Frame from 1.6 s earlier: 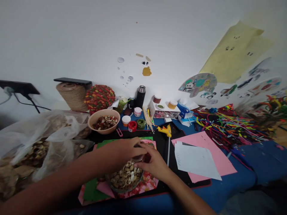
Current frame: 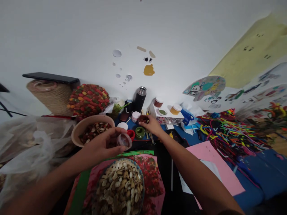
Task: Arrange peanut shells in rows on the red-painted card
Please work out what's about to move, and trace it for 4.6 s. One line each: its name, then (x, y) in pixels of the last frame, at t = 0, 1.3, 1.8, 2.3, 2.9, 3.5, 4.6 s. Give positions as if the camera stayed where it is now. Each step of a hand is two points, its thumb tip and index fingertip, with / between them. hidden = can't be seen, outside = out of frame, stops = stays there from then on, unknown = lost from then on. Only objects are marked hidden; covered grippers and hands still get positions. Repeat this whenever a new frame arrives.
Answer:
clear paint jar lid: (124, 142) (165, 109) (164, 110) stops
left hand: (127, 147)/(127, 135) (167, 112)/(165, 106) (167, 112)/(164, 107) (126, 127)/(132, 124) (126, 134)/(128, 127) (125, 132)/(128, 125) (144, 139)/(139, 124)
right hand: (139, 123)/(141, 117) (166, 134)/(161, 135) (162, 142)/(157, 144) (157, 147)/(152, 148) (150, 157)/(146, 158) (150, 161)/(144, 162) (152, 166)/(145, 167)

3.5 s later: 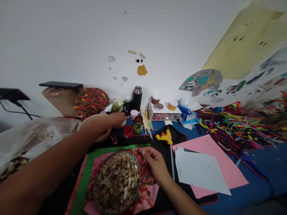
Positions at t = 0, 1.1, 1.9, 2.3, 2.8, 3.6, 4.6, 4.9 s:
green paintbrush: hidden hidden hidden hidden hidden (121, 106) (121, 102) (122, 101)
left hand: (124, 129)/(127, 122) (142, 134)/(137, 121) (134, 133)/(132, 118) (125, 139)/(124, 123) (105, 119)/(106, 107) (86, 132)/(92, 119) (112, 118)/(114, 116) (116, 109)/(116, 106)
right hand: (142, 150)/(139, 152) (144, 154)/(140, 157) (141, 165)/(137, 167) (148, 189)/(142, 194) (122, 144)/(121, 151) (120, 106)/(124, 106) (121, 98)/(122, 104) (118, 99)/(120, 108)

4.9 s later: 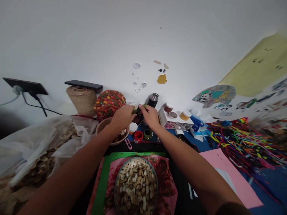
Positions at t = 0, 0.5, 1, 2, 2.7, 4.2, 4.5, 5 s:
green paintbrush: (143, 107) (140, 110) (144, 110) (135, 113) (135, 115) (163, 133) (162, 133) (159, 131)
green paintbrush: hidden (134, 106) (130, 102) (130, 107) hidden (148, 113) (142, 116) (139, 124)
left hand: (134, 114)/(133, 111) (131, 110)/(130, 112) (130, 107)/(128, 110) (130, 109)/(126, 112) (127, 112)/(129, 110) (151, 122)/(150, 121) (146, 122)/(144, 123) (142, 126)/(140, 127)
right hand: (139, 105)/(140, 114) (148, 102)/(143, 107) (153, 103)/(148, 108) (137, 114)/(134, 115) (137, 116)/(134, 116) (182, 128)/(173, 132) (173, 128)/(166, 133) (169, 125)/(162, 130)

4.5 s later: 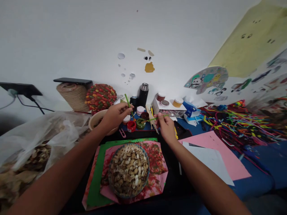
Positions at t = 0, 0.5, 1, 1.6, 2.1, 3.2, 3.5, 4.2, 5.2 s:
green paintbrush: (128, 103) (128, 113) (127, 113) (125, 111) (125, 114) stops
blue-rimmed bowl of peanut shells: (129, 170) (129, 170) (129, 170) (129, 170) (129, 170) (130, 169) (128, 169) (115, 168) (108, 160)
left hand: (132, 109)/(132, 110) (131, 114)/(130, 115) (130, 115)/(129, 117) (126, 115)/(125, 114) (122, 122)/(121, 112) (111, 158)/(112, 158) (111, 159)/(112, 159) (101, 156)/(102, 156) (92, 152)/(93, 148)
right hand: (159, 112)/(155, 118) (156, 110)/(152, 116) (152, 110)/(149, 117) (154, 112)/(153, 116) (153, 117)/(152, 120) (150, 151)/(152, 157) (151, 157)/(150, 160) (156, 143)/(160, 141) (164, 139)/(166, 140)

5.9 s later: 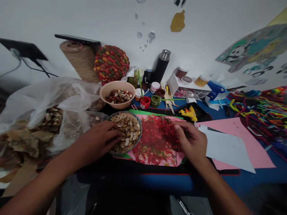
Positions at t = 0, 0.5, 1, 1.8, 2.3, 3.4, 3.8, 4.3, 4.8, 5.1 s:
blue-rimmed bowl of peanut shells: (123, 133) (123, 133) (123, 133) (123, 133) (123, 133) (123, 133) (123, 133) (123, 133) (123, 133) (113, 131)
handful of peanut shells: hidden hidden hidden hidden hidden (126, 127) (161, 132) (153, 132) stops
left hand: (118, 138)/(121, 138) (151, 122)/(150, 124) (145, 120)/(146, 118) (130, 130)/(133, 130) (132, 130)/(136, 122) (134, 127)/(130, 126) (166, 135)/(161, 134) (155, 131)/(159, 130) (135, 146)/(143, 144) (119, 134)/(121, 130)
right hand: (175, 126)/(173, 125) (171, 123)/(168, 125) (171, 124)/(168, 125) (170, 125)/(167, 126) (170, 126)/(167, 127) (169, 126)/(167, 127) (173, 125)/(170, 126) (174, 125)/(170, 126) (172, 125)/(169, 127) (172, 126)/(169, 127)

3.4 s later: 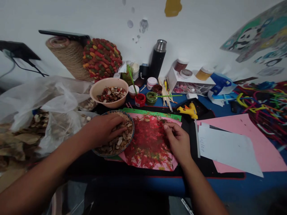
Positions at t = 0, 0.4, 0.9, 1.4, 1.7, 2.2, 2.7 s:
blue-rimmed bowl of peanut shells: (113, 134) (113, 134) (113, 134) (113, 134) (101, 132) stops
handful of peanut shells: (120, 127) (157, 131) (149, 132) stops
left hand: (125, 127)/(122, 126) (160, 136)/(155, 134) (148, 132)/(153, 130) (127, 147)/(136, 145) (109, 135)/(113, 130) (111, 131)/(111, 127) (109, 130)/(105, 128)

